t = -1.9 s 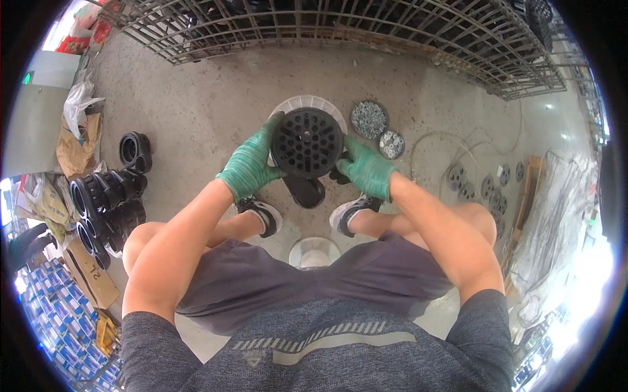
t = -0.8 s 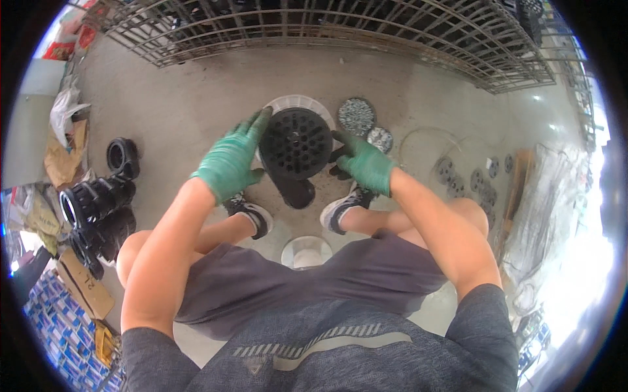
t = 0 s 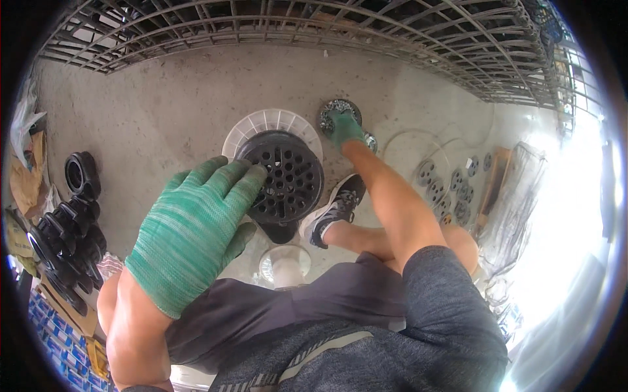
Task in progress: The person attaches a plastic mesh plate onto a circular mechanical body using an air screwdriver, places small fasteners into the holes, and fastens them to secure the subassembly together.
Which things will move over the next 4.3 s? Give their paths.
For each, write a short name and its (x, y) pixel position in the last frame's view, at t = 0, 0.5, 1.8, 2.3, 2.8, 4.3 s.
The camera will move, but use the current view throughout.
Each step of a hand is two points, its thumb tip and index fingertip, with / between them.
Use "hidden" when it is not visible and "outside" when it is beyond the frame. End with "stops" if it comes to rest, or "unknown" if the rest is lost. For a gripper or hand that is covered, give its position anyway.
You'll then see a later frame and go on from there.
handful of small screws: hidden hidden (284, 218) (271, 214) (274, 197) hidden
left hand: (238, 235)/(255, 168) (242, 222)/(262, 162) (292, 196)/(314, 187) (264, 179)/(296, 180) (268, 160)/(299, 169) (324, 236)/(323, 217)
right hand: (328, 122)/(330, 108) (345, 125)/(344, 117) (393, 139)/(388, 123) (357, 153)/(357, 145) (358, 150)/(355, 144) (338, 235)/(334, 217)

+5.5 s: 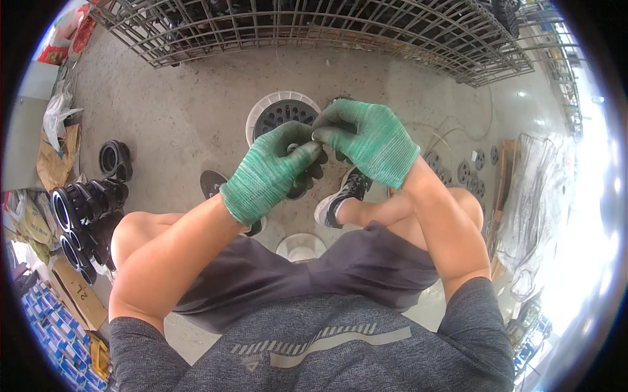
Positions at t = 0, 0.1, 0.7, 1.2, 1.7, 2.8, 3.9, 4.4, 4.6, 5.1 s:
orange air screwdriver: hidden hidden hidden hidden hidden hidden hidden hidden (380, 186) (438, 157)
small silver screw with washer: (313, 137) (309, 136) (299, 128) (306, 129) (295, 123) (310, 129) (316, 149) (280, 129) (270, 116) (288, 108)
handful of small screws: hidden (301, 167) (294, 157) (297, 160) (293, 154) hidden hidden hidden hidden hidden
left hand: (317, 146)/(320, 141) (315, 144)/(320, 141) (299, 130)/(309, 125) (305, 131)/(314, 129) (293, 128)/(305, 125) (305, 134)/(312, 132) (317, 156)/(319, 153) (278, 135)/(280, 131) (271, 119)/(269, 120) (283, 112)/(286, 112)
right hand: (322, 134)/(322, 126) (319, 135)/(317, 130) (314, 161)/(312, 145) (320, 145)/(320, 130) (307, 164)/(305, 142) (317, 141)/(319, 126) (333, 132)/(336, 124) (404, 178)/(410, 175) (378, 200)/(386, 194) (431, 153)/(428, 154)

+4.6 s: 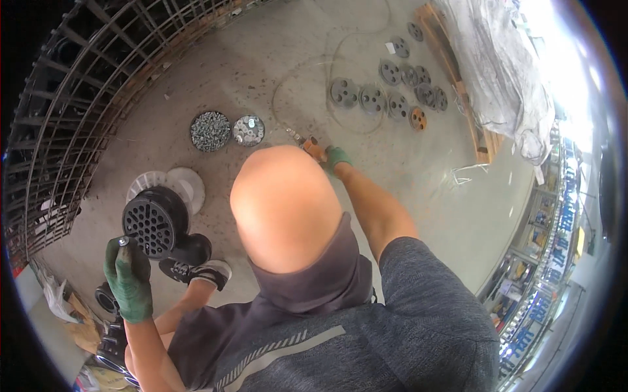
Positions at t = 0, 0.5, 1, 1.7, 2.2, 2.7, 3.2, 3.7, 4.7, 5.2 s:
orange air screwdriver: (314, 150) (336, 92) (92, 67) (86, 144) (95, 134) (96, 139) (93, 169) (85, 190) (87, 217) (66, 174)
small silver screw with washer: (124, 241) (124, 228) (144, 229) (132, 233) (135, 234) (131, 224) (143, 192) (146, 190) (146, 192) hidden
left hand: (123, 247)/(128, 240) (121, 239)/(127, 231) (139, 247)/(143, 230) (129, 251)/(137, 236) (128, 249)/(137, 238) (133, 239)/(130, 227) (141, 205)/(137, 200) (145, 202)/(137, 198) (146, 210)/(139, 201) (116, 238)/(119, 217)
right hand: (321, 165)/(327, 152) (324, 94)/(325, 95) unknown

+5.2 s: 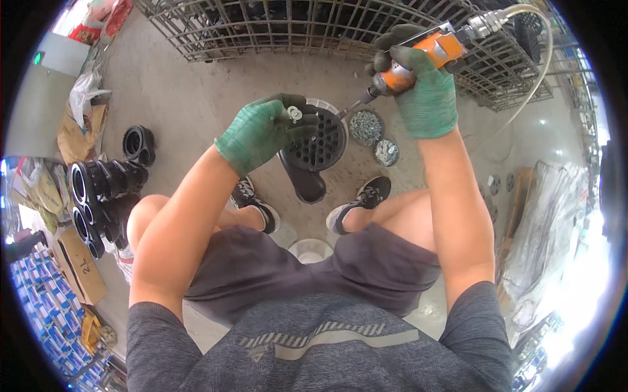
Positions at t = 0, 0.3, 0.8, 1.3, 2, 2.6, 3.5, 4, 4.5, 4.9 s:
orange air screwdriver: (417, 62) (400, 79) (365, 96) (354, 93) (351, 91) (361, 95) (425, 74) (419, 75) (411, 87) (396, 104)
small silver screw with washer: (294, 114) (308, 111) (329, 103) (326, 111) (329, 111) (328, 113) (324, 130) (321, 133) (328, 143) (331, 149)
left hand: (289, 111)/(306, 104) (304, 115)/(318, 100) (312, 103)/(322, 99) (324, 108)/(324, 104) (324, 118)/(328, 105) (319, 114)/(320, 106) (320, 135)/(316, 118) (321, 134)/(318, 128) (323, 148)/(324, 139) (326, 151)/(323, 143)
right hand: (399, 52)/(390, 39) (380, 77)/(375, 64) (340, 112)/(344, 102) (335, 120)/(333, 103) (338, 112)/(334, 87) (335, 106)/(338, 86) (423, 51)/(420, 50) (421, 52)/(415, 52) (403, 70)/(399, 69) (370, 102)/(374, 87)

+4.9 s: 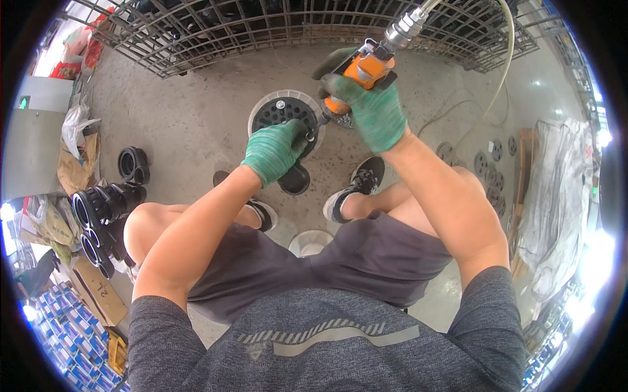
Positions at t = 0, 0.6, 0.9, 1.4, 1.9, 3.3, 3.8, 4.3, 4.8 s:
orange air screwdriver: (357, 77) (317, 110) (319, 113) (341, 80) (318, 83) (322, 82) (319, 89) (326, 97) (327, 97)
left hand: (305, 140)/(302, 133) (308, 141)/(299, 139) (309, 142)/(303, 137) (283, 119)/(299, 103) (291, 112)/(299, 95) (289, 122)/(290, 98) (293, 123)/(296, 104) (291, 118)/(294, 99) (287, 115)/(291, 97)
right hand: (328, 81)/(331, 66) (285, 141)/(277, 110) (289, 141)/(283, 118) (315, 91)/(319, 78) (300, 113)/(296, 84) (300, 106)/(307, 91) (301, 114)/(304, 99) (298, 104)/(302, 99) (296, 103)/(299, 98)

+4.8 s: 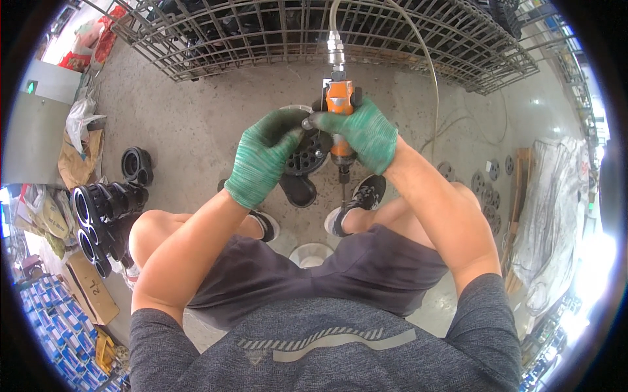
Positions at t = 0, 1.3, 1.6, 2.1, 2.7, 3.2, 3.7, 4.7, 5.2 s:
orange air screwdriver: (341, 116) (385, 68) (337, 78) (312, 88) (301, 111) (277, 125) (273, 136) stops
small silver screw with washer: (307, 123) (297, 142) (277, 144) (279, 150) (280, 154) hidden hidden hidden hidden
left hand: (302, 130)/(306, 113) (295, 147)/(296, 140) (274, 148)/(273, 137) (275, 152)/(273, 143) (273, 161)/(281, 147) (287, 168)/(286, 135) (287, 157)/(288, 135) (292, 168)/(291, 132) (290, 168)/(292, 136)
right hand: (311, 119)/(313, 115) (383, 41)/(380, 42) (323, 66)/(325, 61) (285, 100)/(281, 84) (265, 135)/(262, 110) (247, 152)/(242, 126) (248, 171)/(237, 134) (248, 167)/(243, 141) (248, 169)/(243, 140)

